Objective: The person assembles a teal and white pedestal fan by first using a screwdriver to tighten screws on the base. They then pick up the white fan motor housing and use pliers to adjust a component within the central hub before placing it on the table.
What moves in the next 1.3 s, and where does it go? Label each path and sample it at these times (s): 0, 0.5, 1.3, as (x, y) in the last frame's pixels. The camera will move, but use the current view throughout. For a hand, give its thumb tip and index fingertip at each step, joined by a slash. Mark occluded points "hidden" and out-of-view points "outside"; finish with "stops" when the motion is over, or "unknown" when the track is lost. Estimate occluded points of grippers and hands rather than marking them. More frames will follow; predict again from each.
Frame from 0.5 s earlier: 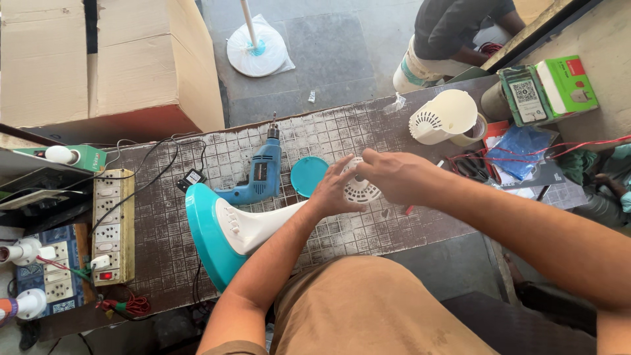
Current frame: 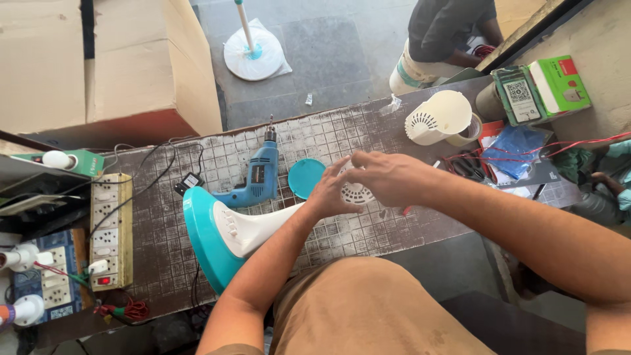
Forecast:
right hand: (370, 185)/(353, 177) (366, 180)/(357, 175) (369, 183)/(373, 176)

